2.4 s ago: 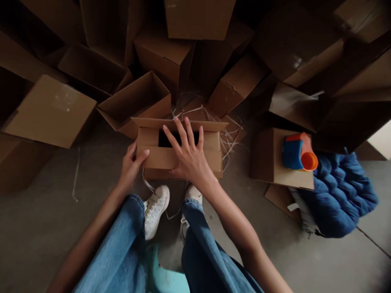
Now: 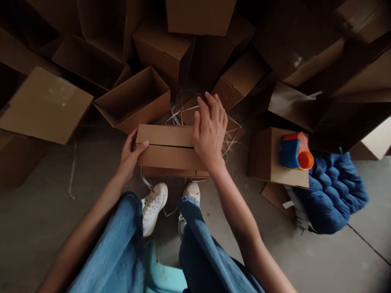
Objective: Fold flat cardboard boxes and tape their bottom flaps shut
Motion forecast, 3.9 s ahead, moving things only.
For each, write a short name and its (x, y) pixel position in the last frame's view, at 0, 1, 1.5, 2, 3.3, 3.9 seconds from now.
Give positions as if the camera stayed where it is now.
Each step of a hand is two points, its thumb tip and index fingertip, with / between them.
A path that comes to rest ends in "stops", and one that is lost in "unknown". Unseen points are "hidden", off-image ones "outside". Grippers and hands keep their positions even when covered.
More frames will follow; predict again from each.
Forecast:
small brown cardboard box: (175, 147) (178, 145) (178, 146) (176, 148) (193, 142) (190, 141)
right hand: (198, 116)/(193, 100) (188, 115)/(191, 120) (190, 118)/(190, 125) (189, 119)/(188, 125) (206, 115)/(204, 122) (207, 114)/(204, 120)

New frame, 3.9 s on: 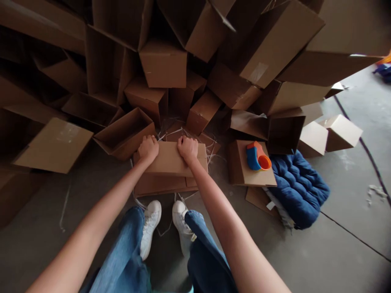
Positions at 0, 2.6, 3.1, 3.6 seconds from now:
small brown cardboard box: (172, 159) (169, 189) (172, 193) (169, 192)
left hand: (154, 135)/(155, 139) (143, 208)/(144, 191) (159, 206)/(134, 174) (160, 210)/(132, 177)
right hand: (181, 137)/(181, 142) (188, 193)/(206, 170) (202, 191)/(204, 174) unknown

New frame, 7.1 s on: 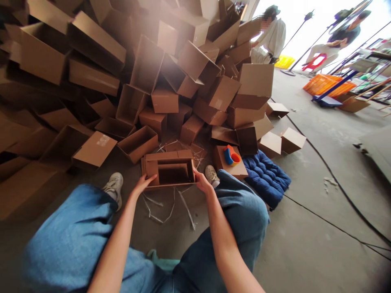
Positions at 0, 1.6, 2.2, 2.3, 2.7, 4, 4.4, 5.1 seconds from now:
right hand: (192, 169)/(187, 168) (186, 171)/(188, 166) (187, 171)/(187, 167) (186, 171)/(187, 167) (187, 169)/(188, 167) (184, 170)/(185, 163) (183, 170)/(189, 165) (181, 168)/(187, 165)

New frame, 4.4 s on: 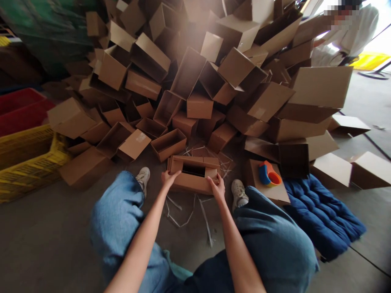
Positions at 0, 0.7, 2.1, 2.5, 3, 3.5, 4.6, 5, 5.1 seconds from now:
right hand: (208, 177)/(215, 173) (207, 175)/(213, 174) (195, 188)/(196, 172) (193, 188)/(196, 171) (192, 192)/(197, 175) (193, 193)/(197, 176) (209, 172)/(216, 164) (215, 175)/(213, 173) (215, 176)/(213, 174)

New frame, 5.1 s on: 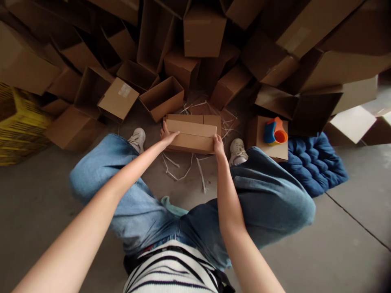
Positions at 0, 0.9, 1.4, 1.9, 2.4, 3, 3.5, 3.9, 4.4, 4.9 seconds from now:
small brown cardboard box: (191, 136) (189, 136) (189, 136) (189, 136) (188, 139) (186, 144) stops
blue and orange tape dispenser: (275, 132) (275, 132) (274, 131) (237, 130) (190, 129) (185, 132) (185, 132) (185, 133) (180, 130) (180, 128)
left hand: (179, 132)/(165, 122) (180, 132)/(166, 122) (179, 131)/(162, 121) (180, 133)/(163, 120) (179, 133)/(163, 121) (171, 125)/(171, 128) (174, 128)/(172, 131) unknown
right hand: (214, 135)/(212, 134) (253, 134)/(263, 130) (265, 136)/(266, 136) unknown

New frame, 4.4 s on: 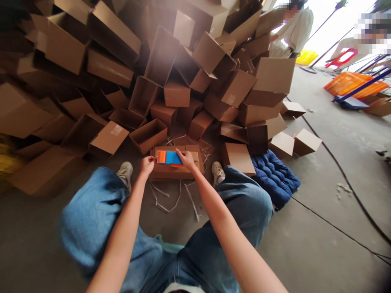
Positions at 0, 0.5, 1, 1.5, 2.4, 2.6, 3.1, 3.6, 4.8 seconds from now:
blue and orange tape dispenser: (169, 158) (169, 156) (171, 154) (171, 157) (181, 154) (182, 154) (177, 154) (172, 155) (190, 144)
right hand: (176, 148)/(183, 159) (174, 146)/(181, 157) (175, 144)/(182, 154) (177, 148)/(183, 159) (188, 144)/(193, 155) (189, 145)/(195, 154) (184, 146)/(190, 156) (179, 146)/(184, 157) (195, 130)/(206, 140)

